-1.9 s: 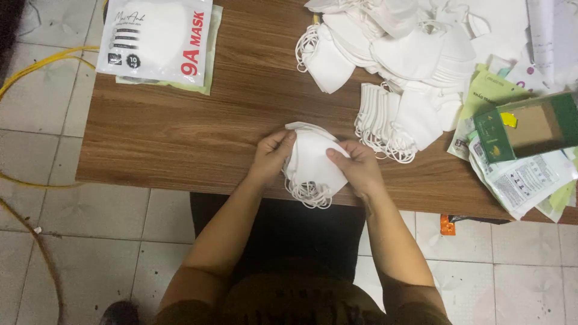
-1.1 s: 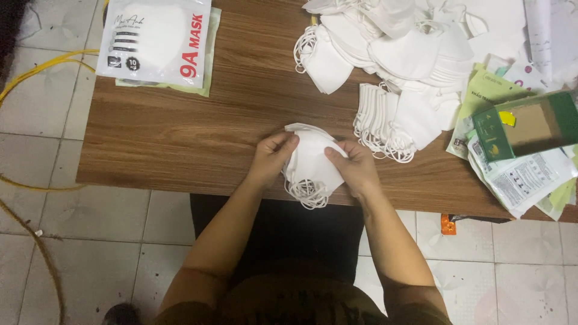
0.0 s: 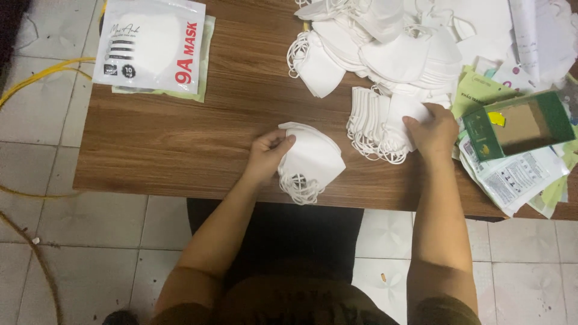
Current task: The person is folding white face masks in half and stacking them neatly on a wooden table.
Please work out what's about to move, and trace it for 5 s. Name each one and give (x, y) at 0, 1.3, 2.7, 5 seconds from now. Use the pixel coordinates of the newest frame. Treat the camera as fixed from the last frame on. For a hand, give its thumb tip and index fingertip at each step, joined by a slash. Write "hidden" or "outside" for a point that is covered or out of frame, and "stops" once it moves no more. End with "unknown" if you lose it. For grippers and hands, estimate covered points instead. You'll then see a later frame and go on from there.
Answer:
stack of folded white masks: (310, 160) (268, 72) stops
stack of folded white masks: hidden (292, 177) (293, 172) (347, 138)
left hand: (293, 136)/(294, 135) (271, 153)/(279, 148) (274, 150)/(279, 143) (344, 128)/(350, 115)
right hand: (406, 120)/(427, 107) (303, 164)/(307, 161) (391, 117)/(413, 100) unknown

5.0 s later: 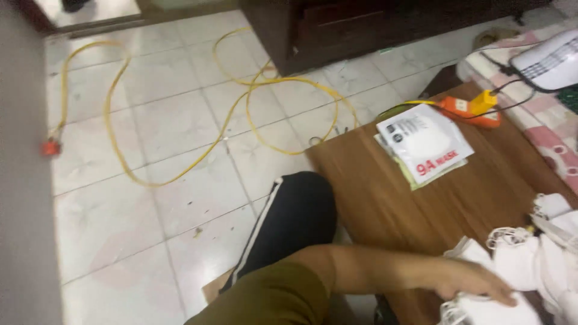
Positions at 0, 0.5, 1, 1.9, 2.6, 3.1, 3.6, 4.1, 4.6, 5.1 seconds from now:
stack of folded white masks: (492, 311) (483, 318) (473, 263) (499, 286) (493, 291) (500, 282) (498, 287) (497, 281) (499, 298) (494, 288)
folded white face mask: hidden outside (532, 306) (512, 294) (499, 297) hidden hidden hidden hidden hidden
folded white face mask: hidden hidden hidden hidden hidden outside outside outside (519, 314) hidden
left hand: (507, 300)/(509, 299) (490, 286)/(500, 284) (484, 236)/(484, 234) (499, 256)/(505, 258) (498, 259)/(502, 256) (495, 244)/(508, 232) (495, 265)/(504, 262) (500, 265)/(509, 266) (517, 282)/(512, 283) (497, 257)/(492, 262)

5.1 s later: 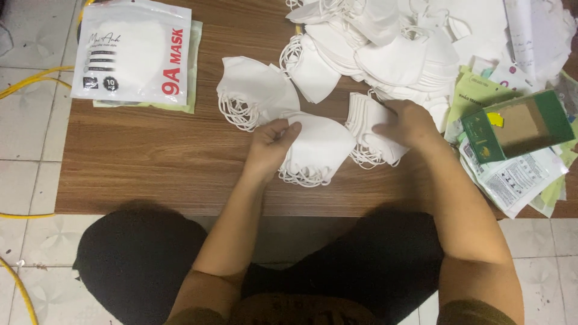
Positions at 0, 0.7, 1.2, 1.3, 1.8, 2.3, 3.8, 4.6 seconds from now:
folded white face mask: (383, 133) (382, 130) (339, 157) (336, 157) hidden hidden hidden hidden
folded white face mask: hidden hidden hidden hidden (377, 135) (376, 130) (328, 154) hidden
left hand: (296, 124)/(299, 128) (292, 123)/(295, 127) (305, 129)/(307, 131) (307, 132)/(309, 132) (305, 128)/(305, 129) (302, 128)/(301, 133) (306, 128)/(307, 127) (300, 132)/(297, 126)
right hand: (378, 129)/(387, 107) (388, 115)/(391, 106) (335, 139)/(339, 132) (332, 138)/(335, 132) (359, 117)/(360, 111) (369, 130)/(383, 104) (323, 135)/(328, 130) (373, 131)/(388, 107)

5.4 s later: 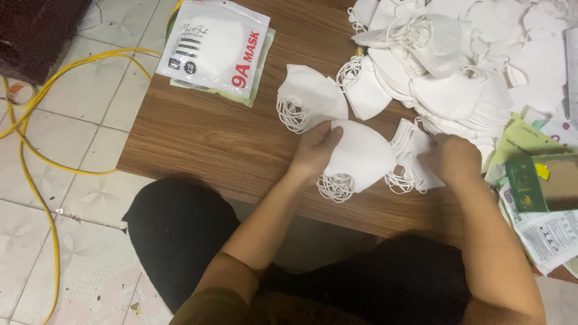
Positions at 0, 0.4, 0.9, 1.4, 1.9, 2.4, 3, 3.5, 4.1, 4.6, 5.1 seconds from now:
stack of folded white masks: (355, 157) (352, 158) (357, 168) (360, 159) (356, 155) (347, 158) (345, 161) (359, 169) (362, 167) (360, 175) (364, 170)
folded white face mask: (423, 158) (432, 142) (369, 171) hidden hidden hidden hidden hidden hidden hidden hidden
folded white face mask: hidden hidden hidden (414, 158) (414, 158) (414, 157) (388, 175) (373, 170) (372, 169) hidden hidden
left hand: (338, 133)/(344, 127) (339, 135)/(344, 130) (349, 138)/(355, 138) (351, 135)/(351, 131) (335, 128)/(338, 124) (330, 125)/(333, 121) (340, 136)/(347, 129) (347, 141)/(355, 137) (345, 134)/(353, 135) (349, 154)/(349, 144) (351, 157)/(356, 145)
right hand: (425, 160)/(435, 148) (446, 132)/(454, 124) (371, 155)/(375, 152) (411, 142)/(415, 140) (414, 162)/(431, 140) (428, 151)/(433, 140) (406, 156)/(411, 141) (384, 153)/(392, 146) (385, 153)/(391, 147) (447, 36)/(438, 17) (421, 24)/outside

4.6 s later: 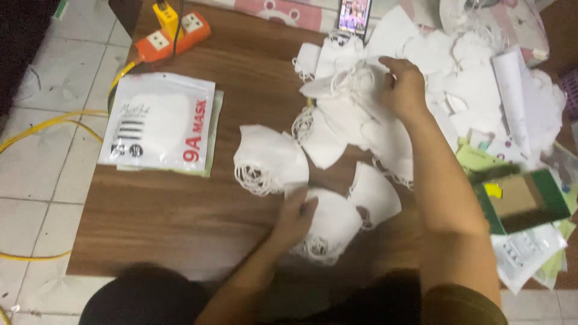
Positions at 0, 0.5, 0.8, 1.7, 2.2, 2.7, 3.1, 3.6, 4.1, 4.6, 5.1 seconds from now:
stack of folded white masks: (329, 224) (331, 220) (331, 219) (332, 221) (373, 240) (377, 239) (347, 235) (337, 250) (337, 249) (335, 252) (346, 258)
folded white face mask: hidden hidden hidden hidden hidden hidden hidden (392, 222) (393, 219) (371, 257) (360, 260)
left hand: (315, 203)/(314, 192) (317, 208)/(320, 194) (318, 208)/(321, 193) (318, 205)/(322, 191) (359, 221)/(365, 215) (363, 223)/(366, 213) (319, 210)/(312, 196) (317, 224)/(319, 216) (315, 225)/(317, 214) (323, 229)/(325, 222) (333, 238)/(331, 225)
right hand: (390, 79)/(379, 62) (368, 61)/(364, 33) (365, 69)/(371, 27) (395, 102)/(389, 81) (429, 219)/(434, 191) (431, 202)/(435, 173) (398, 213)/(403, 181) (399, 213)/(402, 200) (413, 203)/(411, 199) (377, 239)/(378, 227) (362, 239)/(362, 232)

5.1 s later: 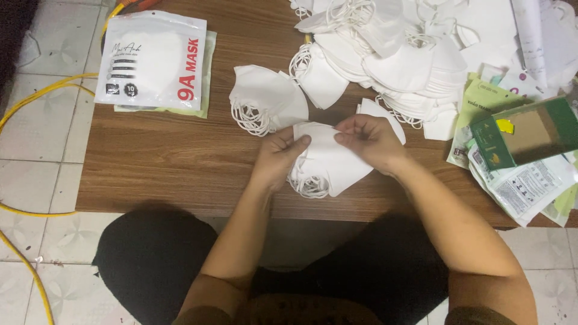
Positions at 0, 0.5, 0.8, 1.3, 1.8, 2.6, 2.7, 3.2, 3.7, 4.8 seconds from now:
stack of folded white masks: (323, 159) (313, 147) (311, 146) (320, 157) (324, 161) (321, 161) (319, 161) (316, 156) (312, 152) (310, 153)
folded white face mask: hidden (372, 132) (372, 132) (378, 126) (340, 161) hidden hidden hidden hidden hidden
folded white face mask: hidden hidden hidden hidden (369, 112) (371, 139) (372, 138) (382, 124) (379, 188) (358, 142)
left hand: (308, 136)/(308, 130) (281, 128)/(283, 117) (280, 126)/(282, 117) (299, 139)/(309, 132) (308, 137)/(309, 136) (301, 134)/(303, 138) (300, 135)/(303, 137) (292, 131)/(295, 124) (280, 124)/(286, 120) (283, 127)/(295, 123)
right hand: (338, 139)/(339, 133) (368, 121)/(373, 113) (369, 137)/(385, 109) (394, 107)/(398, 99) (339, 141)/(339, 135) (375, 134)/(386, 119) (376, 133)/(384, 122) (403, 113)/(410, 98) (389, 152)/(394, 136) (369, 122)/(375, 113)

